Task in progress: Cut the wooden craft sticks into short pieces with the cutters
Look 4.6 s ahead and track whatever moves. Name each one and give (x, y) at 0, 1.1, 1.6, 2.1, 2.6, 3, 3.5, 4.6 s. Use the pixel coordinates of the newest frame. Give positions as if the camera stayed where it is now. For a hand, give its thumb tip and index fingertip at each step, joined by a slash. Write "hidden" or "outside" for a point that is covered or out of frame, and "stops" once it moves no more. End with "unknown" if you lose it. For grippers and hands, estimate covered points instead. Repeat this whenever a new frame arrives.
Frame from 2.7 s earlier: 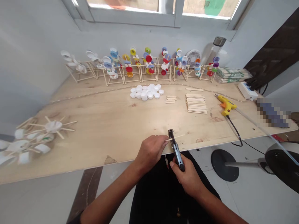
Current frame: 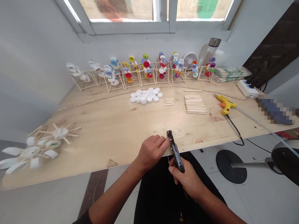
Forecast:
black hand cutters: (175, 152) (175, 154) (175, 155) (176, 157) (176, 157) (176, 156) (176, 157) (176, 160)
wooden craft stick: (174, 139) (173, 142) (174, 143) (176, 146) (174, 144) (174, 142) (174, 142) (174, 145)
left hand: (165, 144)/(168, 142) (165, 146)/(166, 149) (164, 147)/(166, 150) (166, 149)/(169, 151) (166, 148)/(167, 152) (167, 146)/(168, 148) stops
right hand: (170, 168)/(170, 168) (174, 168)/(174, 164) (175, 168)/(174, 163) (177, 167)/(175, 163) (174, 168)/(175, 169) (173, 167)/(174, 170) (170, 164)/(172, 168) (172, 174)/(172, 174)

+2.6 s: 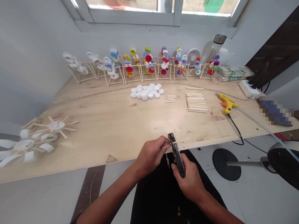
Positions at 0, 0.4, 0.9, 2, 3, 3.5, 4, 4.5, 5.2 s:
right hand: (175, 165)/(175, 166) (173, 164)/(174, 167) (170, 162)/(172, 165) (172, 171)/(172, 171) (176, 169)/(176, 165) (176, 168)/(175, 163) (174, 166)/(176, 166) (172, 163)/(174, 168) (172, 169)/(173, 171)

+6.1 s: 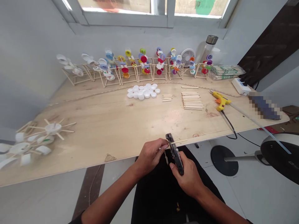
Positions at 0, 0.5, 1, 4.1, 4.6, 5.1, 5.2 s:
black hand cutters: (175, 154) (174, 154) (172, 152) hidden hidden (204, 139) (207, 133)
wooden craft stick: hidden hidden hidden (196, 108) (196, 108) (178, 110) (175, 109)
left hand: (165, 146)/(168, 148) (165, 143)/(165, 149) (163, 143)/(165, 145) (189, 109)/(189, 110) (186, 110)/(187, 111) (176, 114)/(177, 114) (173, 115)/(174, 114)
right hand: (173, 165)/(175, 163) (171, 164)/(173, 162) (169, 161)/(171, 163) unknown

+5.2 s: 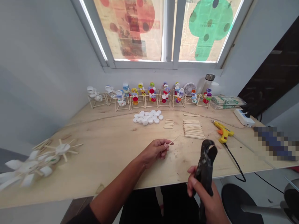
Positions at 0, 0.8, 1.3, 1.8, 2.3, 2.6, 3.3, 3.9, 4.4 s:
black hand cutters: (205, 173) (175, 131) (172, 132) (166, 134) (164, 137) (165, 137) (174, 136) (176, 136) (177, 136)
wooden craft stick: (173, 141) (161, 148) (161, 148) (160, 150) (160, 150) (161, 150) (166, 149) (166, 151) (166, 152)
left hand: (171, 147)/(173, 145) (162, 148)/(165, 149) (162, 151)/(164, 144) (161, 154)/(163, 136) (160, 156)/(161, 135) (160, 157)/(165, 138) (165, 158)/(166, 157) (167, 160)/(166, 160) (167, 160)/(166, 161)
right hand: (194, 176)/(189, 173) (165, 140)/(167, 138) (163, 142)/(165, 141) (161, 148)/(162, 145) (159, 152)/(159, 145) (160, 151)/(160, 145) (164, 151)/(166, 144) stops

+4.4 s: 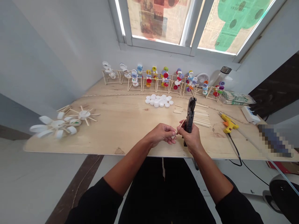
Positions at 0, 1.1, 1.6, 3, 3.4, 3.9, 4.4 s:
black hand cutters: (190, 118) (190, 118) (191, 118) (183, 158) (181, 156) stops
wooden craft stick: (178, 129) (179, 129) (179, 128) (183, 143) (182, 142) stops
left hand: (180, 134)/(177, 137) (181, 133)/(178, 136) (180, 134)/(177, 137) (171, 144)/(171, 151) (172, 143)/(170, 149) (171, 143)/(169, 149) (173, 144)/(174, 146)
right hand: (178, 128)/(181, 123) (179, 127)/(181, 123) (179, 127)/(182, 122) (175, 170)/(174, 165) (174, 167)/(174, 165) (174, 165)/(175, 169) (173, 164)/(174, 168)

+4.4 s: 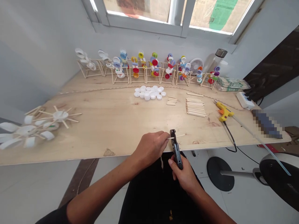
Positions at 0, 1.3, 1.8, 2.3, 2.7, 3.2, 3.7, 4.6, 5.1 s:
black hand cutters: (176, 150) (175, 154) stops
wooden craft stick: (175, 137) (177, 140) stops
left hand: (167, 140)/(169, 141) (164, 144)/(169, 142) (167, 144)/(169, 143) (170, 142)/(168, 146) (173, 143)/(168, 150) (172, 147)/(168, 153) (169, 147)/(170, 152) (165, 143)/(168, 146) (165, 145)/(169, 145)
right hand: (168, 160)/(170, 163) (169, 158)/(170, 163) (168, 165)/(170, 168) (168, 166)/(170, 167) (170, 167)/(169, 166) (172, 167)/(171, 162) (171, 167)/(171, 164) (169, 162)/(169, 164) (169, 162)/(169, 164)

